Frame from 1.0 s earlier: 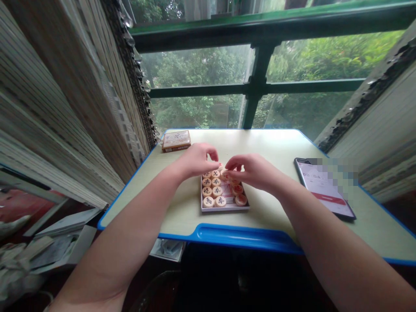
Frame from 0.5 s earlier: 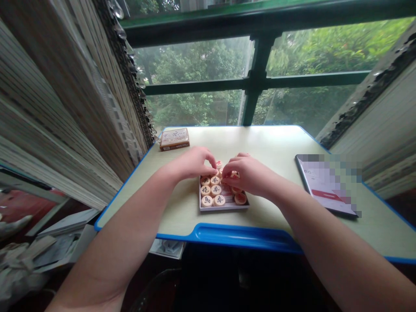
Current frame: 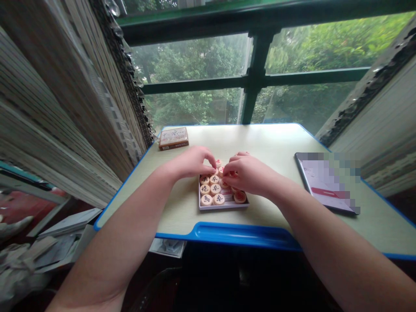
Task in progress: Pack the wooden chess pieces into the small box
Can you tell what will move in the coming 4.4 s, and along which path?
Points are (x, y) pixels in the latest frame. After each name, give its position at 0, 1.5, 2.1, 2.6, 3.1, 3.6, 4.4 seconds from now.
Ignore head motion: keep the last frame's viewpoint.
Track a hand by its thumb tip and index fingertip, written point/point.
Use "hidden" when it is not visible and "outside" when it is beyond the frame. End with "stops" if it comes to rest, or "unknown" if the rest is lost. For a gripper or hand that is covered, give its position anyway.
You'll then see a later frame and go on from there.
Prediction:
left hand: (214, 171)/(215, 170) (214, 169)/(215, 169) (215, 168)/(215, 169) (219, 161)/(213, 165) (217, 159)/(218, 161) (212, 158)/(213, 159) (215, 159)/(213, 153)
right hand: (223, 176)/(226, 179) (223, 181)/(229, 181) (223, 181)/(228, 181) (229, 160)/(227, 161) (242, 159)/(235, 157) (236, 160)/(229, 158) (237, 163)/(231, 159)

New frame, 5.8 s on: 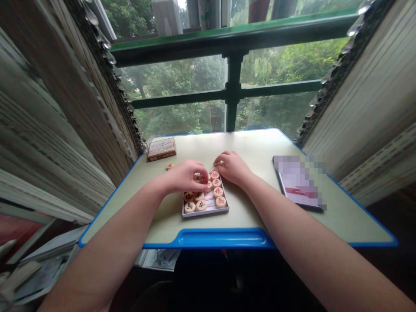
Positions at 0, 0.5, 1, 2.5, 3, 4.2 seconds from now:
round wooden chess piece with red character: (217, 166) (217, 166) (219, 165) (212, 165) (207, 169) (205, 161)
left hand: (210, 189)/(206, 185) (210, 189)/(207, 186) (207, 176)/(208, 177) (199, 164)/(198, 167) (205, 169)/(204, 172) (208, 167)/(206, 159)
right hand: (219, 165)/(215, 165) (219, 165)/(215, 165) (221, 164)/(217, 164) (213, 167)/(211, 164) (207, 171)/(203, 161) (208, 158)/(206, 155)

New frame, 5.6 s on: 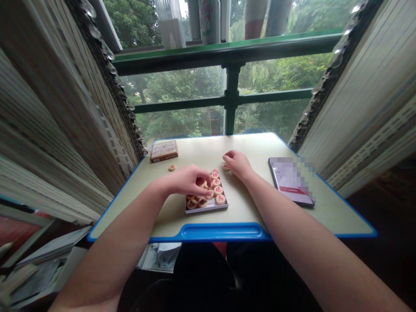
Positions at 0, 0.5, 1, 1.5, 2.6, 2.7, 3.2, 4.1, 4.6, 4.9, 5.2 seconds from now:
left hand: (210, 195)/(207, 191) (208, 194)/(207, 196) (200, 171)/(199, 174) (197, 164)/(197, 166) (198, 166)/(199, 168) (198, 167)/(198, 169) (200, 167)/(199, 170) (198, 167)/(198, 169) (198, 167)/(199, 169) stops
right hand: (225, 156)/(223, 158) (225, 156)/(223, 157) (212, 180)/(211, 181) (208, 192)/(213, 194) (211, 194)/(207, 193) (209, 193)/(207, 192) (203, 192)/(201, 193) (203, 202)/(198, 204) (208, 180)/(205, 182) (189, 202)/(192, 204) (189, 203)/(192, 206)

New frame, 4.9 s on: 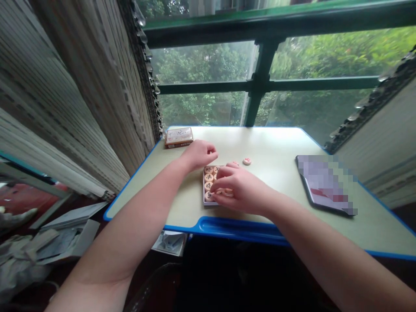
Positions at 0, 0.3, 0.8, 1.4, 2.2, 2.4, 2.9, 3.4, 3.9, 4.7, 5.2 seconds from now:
left hand: (216, 154)/(215, 157) (217, 155)/(215, 158) (213, 164)/(212, 166) (210, 174)/(212, 171) (209, 170)/(212, 170) (212, 170)/(213, 169) (211, 176)/(212, 174) (210, 177)/(212, 176) (209, 171)/(210, 169) (210, 170)/(209, 166) (215, 154)/(213, 156)
right hand: (212, 195)/(214, 198) (210, 196)/(212, 199) (218, 176)/(221, 181) (218, 175)/(215, 175) (224, 172)/(219, 172) (223, 171)/(219, 174) (225, 167)/(220, 169) (225, 167)/(219, 169) (241, 158)/(235, 160) (249, 157)/(243, 151) (249, 161)/(242, 159)

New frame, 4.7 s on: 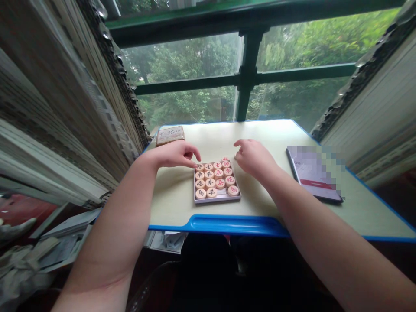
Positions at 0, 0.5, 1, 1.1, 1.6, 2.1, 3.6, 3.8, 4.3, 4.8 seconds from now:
left hand: (199, 167)/(199, 164) (204, 152)/(204, 153) (206, 146)/(200, 154) (207, 145)/(200, 154) (211, 147)/(203, 155) (214, 143)/(213, 153) (211, 147)/(207, 153) (210, 146)/(206, 153) (210, 146)/(206, 153) (211, 149)/(206, 156)
right hand: (238, 152)/(233, 147) (240, 156)/(233, 155) (238, 157)/(235, 153) (237, 156)/(234, 154) (235, 153)/(233, 152) (237, 150)/(233, 147) (236, 192)/(233, 190) (238, 189)/(233, 188) (239, 168)/(234, 165) (238, 159)/(232, 155)

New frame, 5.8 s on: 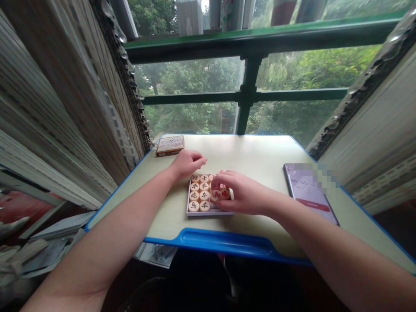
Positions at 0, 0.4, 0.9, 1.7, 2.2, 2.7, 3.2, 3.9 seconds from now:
left hand: (208, 160)/(204, 166) (210, 160)/(204, 167) (209, 161)/(205, 167) (210, 163)/(204, 169) (210, 163)/(204, 169) (201, 169)/(209, 167) (191, 156)/(194, 155) (186, 161)/(185, 159)
right hand: (220, 201)/(214, 194) (215, 201)/(216, 200) (216, 202)/(215, 201) (215, 198)/(213, 200) (233, 168)/(224, 166) (233, 171)/(226, 172) (236, 161)/(233, 164) (231, 157)/(231, 165)

